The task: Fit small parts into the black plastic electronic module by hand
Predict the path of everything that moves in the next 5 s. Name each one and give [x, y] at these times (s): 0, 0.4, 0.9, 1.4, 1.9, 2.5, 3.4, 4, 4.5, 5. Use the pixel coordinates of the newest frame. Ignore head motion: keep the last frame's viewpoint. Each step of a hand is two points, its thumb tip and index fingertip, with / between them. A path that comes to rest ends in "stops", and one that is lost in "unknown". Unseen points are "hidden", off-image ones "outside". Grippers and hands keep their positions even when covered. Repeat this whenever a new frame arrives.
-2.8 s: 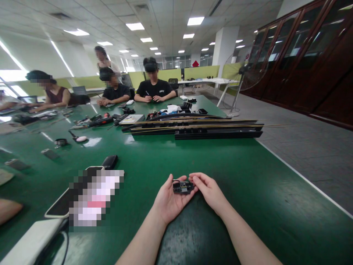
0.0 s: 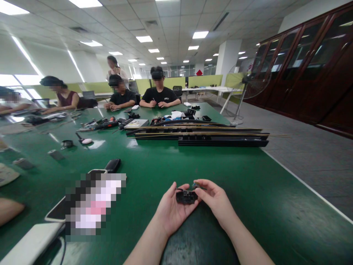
small green circuit board: [195, 186] [201, 180] [207, 177] [209, 176] [209, 176] [209, 176] [207, 176] [187, 197] stops
right hand: [196, 189]/[195, 183] [203, 182]/[203, 178] [209, 178]/[209, 175] [211, 178]/[211, 175] [211, 178]/[211, 175] [210, 178]/[211, 175] [209, 178]/[208, 174] [190, 202]/[187, 194] [189, 203]/[184, 196] [196, 188]/[193, 182]

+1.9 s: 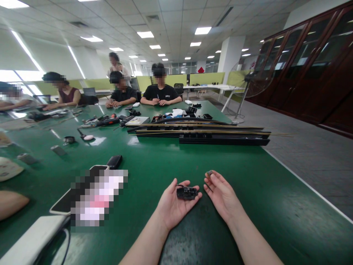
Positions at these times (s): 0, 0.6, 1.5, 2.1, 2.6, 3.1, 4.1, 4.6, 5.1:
small green circuit board: [210, 173] [210, 173] [208, 173] [188, 193] [187, 194] [188, 192] stops
right hand: [211, 175]/[212, 172] [211, 175]/[212, 172] [210, 175]/[209, 172] [190, 198]/[187, 191] [189, 199]/[185, 192] [196, 185]/[193, 179] [199, 181]/[196, 180] stops

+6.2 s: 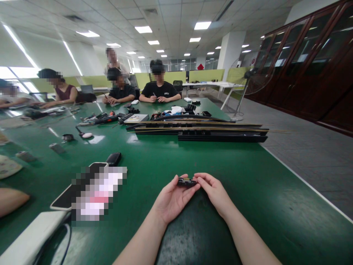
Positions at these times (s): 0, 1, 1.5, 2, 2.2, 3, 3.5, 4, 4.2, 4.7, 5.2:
left hand: [178, 176]/[188, 176] [179, 175]/[185, 174] [179, 175]/[186, 174] [181, 176]/[187, 175] [175, 172]/[187, 174] [178, 176]/[186, 172] stops
right hand: [197, 177]/[194, 176] [197, 177]/[194, 176] [198, 175]/[194, 175] [191, 186]/[189, 179] [191, 189]/[187, 183] [191, 184]/[188, 179] [192, 181]/[191, 176] [191, 181]/[190, 176] [191, 181]/[190, 177] [191, 181]/[189, 178] [193, 180]/[191, 176]

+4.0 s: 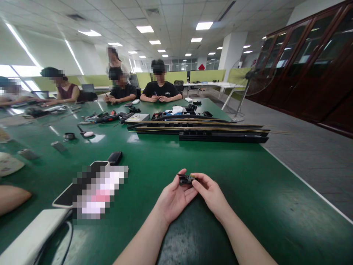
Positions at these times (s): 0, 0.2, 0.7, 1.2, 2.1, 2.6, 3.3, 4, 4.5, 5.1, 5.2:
small green circuit board: [190, 178] [190, 179] [190, 178] [193, 176] [204, 170] [208, 168] [210, 168] [206, 168] [191, 179] [188, 184] [188, 183]
right hand: [193, 181]/[191, 176] [192, 181]/[191, 176] [192, 181]/[190, 177] [194, 179]/[193, 175] [208, 171]/[206, 169] [210, 170]/[209, 167] [212, 170]/[212, 166] [209, 171]/[208, 167] [194, 183]/[191, 175] [191, 193]/[187, 178] [192, 192]/[188, 177]

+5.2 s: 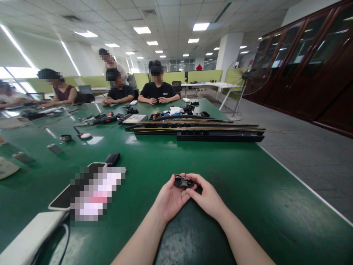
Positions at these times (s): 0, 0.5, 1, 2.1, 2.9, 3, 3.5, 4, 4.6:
small green circuit board: [185, 183] [188, 179] [187, 184] [188, 182] [187, 185] [187, 186] [188, 186] [190, 181] [198, 171]
left hand: [176, 175]/[185, 175] [179, 176]/[177, 169] [179, 190]/[180, 173] [182, 188]/[182, 178] [184, 192]/[183, 180] stops
right hand: [189, 191]/[185, 176] [192, 184]/[190, 174] [193, 189]/[188, 176] [194, 186]/[191, 177] [192, 189]/[188, 180] [191, 190]/[188, 184] [191, 192]/[188, 187] [193, 184]/[191, 178] [200, 174]/[200, 169]

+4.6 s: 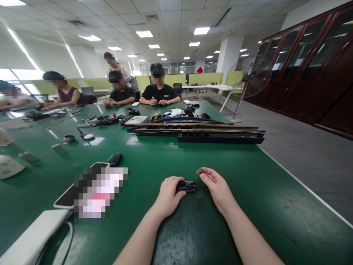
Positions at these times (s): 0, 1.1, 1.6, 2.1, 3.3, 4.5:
small green circuit board: [199, 172] [209, 167] [210, 167] [207, 167] [189, 187] [188, 182]
right hand: [201, 174]/[201, 169] [210, 170]/[210, 166] [211, 169]/[211, 166] [210, 170]/[209, 166] [191, 192]/[187, 185] [193, 185]/[193, 175]

